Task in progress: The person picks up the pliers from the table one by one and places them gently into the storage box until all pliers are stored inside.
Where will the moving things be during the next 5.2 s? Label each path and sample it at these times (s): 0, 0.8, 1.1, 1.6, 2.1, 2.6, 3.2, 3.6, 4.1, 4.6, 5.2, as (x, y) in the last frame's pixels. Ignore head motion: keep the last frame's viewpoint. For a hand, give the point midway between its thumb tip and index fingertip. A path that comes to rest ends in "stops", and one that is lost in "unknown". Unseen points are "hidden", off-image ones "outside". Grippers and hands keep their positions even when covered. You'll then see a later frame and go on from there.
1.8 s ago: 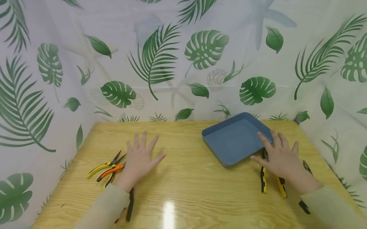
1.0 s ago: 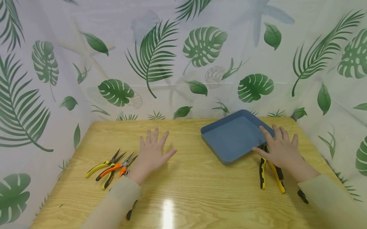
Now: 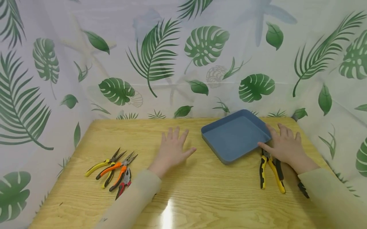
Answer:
blue plastic tray: (237, 136) (237, 136) (237, 136) (237, 136) (237, 136) (234, 136) (229, 135) (225, 135) (219, 137) (214, 137) (210, 139)
left hand: (197, 137) (211, 139) unknown

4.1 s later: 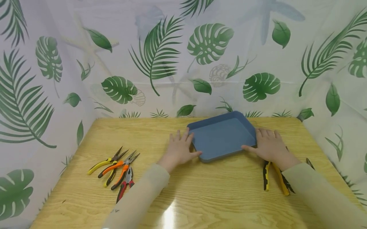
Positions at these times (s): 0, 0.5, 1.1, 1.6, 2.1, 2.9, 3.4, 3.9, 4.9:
blue plastic tray: (222, 137) (217, 137) (212, 139) (211, 140) (209, 140) (206, 143) (205, 145) (204, 147) (199, 152)
right hand: (249, 135) (244, 136) (240, 137) unknown

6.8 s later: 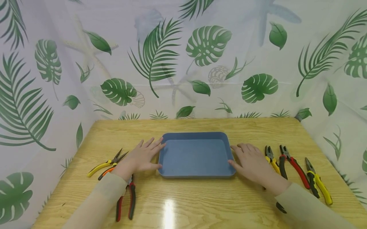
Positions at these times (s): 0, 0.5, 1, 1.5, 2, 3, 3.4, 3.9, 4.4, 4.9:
left hand: (171, 151) (172, 152) (170, 152) (164, 150) (157, 149) (142, 150) (136, 152) (130, 154) (127, 157) (131, 161)

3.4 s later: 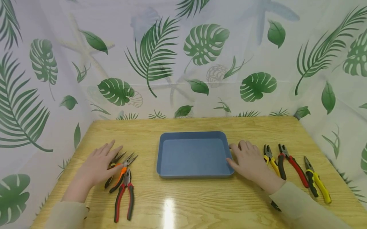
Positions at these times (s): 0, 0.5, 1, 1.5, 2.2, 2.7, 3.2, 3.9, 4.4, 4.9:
left hand: (135, 152) (128, 154) (125, 158) (129, 162) (134, 166) (132, 167) (131, 167) (130, 169) (129, 168) (126, 166)

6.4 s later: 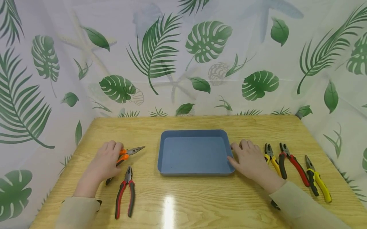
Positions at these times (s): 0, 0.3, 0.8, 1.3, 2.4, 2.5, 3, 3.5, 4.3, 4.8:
orange-handled needle-nose pliers: (123, 155) (126, 153) (130, 151) (135, 149) (142, 145) (143, 144) (149, 144) (156, 145) (164, 145) (168, 146)
left hand: (132, 154) (135, 153) (139, 151) (142, 149) (150, 145) (151, 144) (157, 144) (161, 145) (169, 145) (174, 146)

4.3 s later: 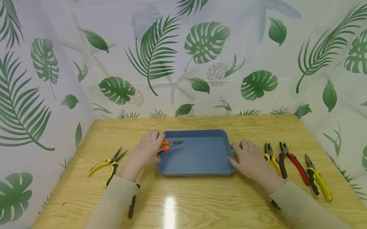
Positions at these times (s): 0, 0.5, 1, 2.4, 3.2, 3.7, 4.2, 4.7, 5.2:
orange-handled needle-nose pliers: (163, 146) (168, 147) (171, 148) (179, 150) stops
left hand: (169, 145) (174, 147) (177, 147) (185, 149) (186, 151) (188, 147) (186, 147) (184, 148) (180, 148)

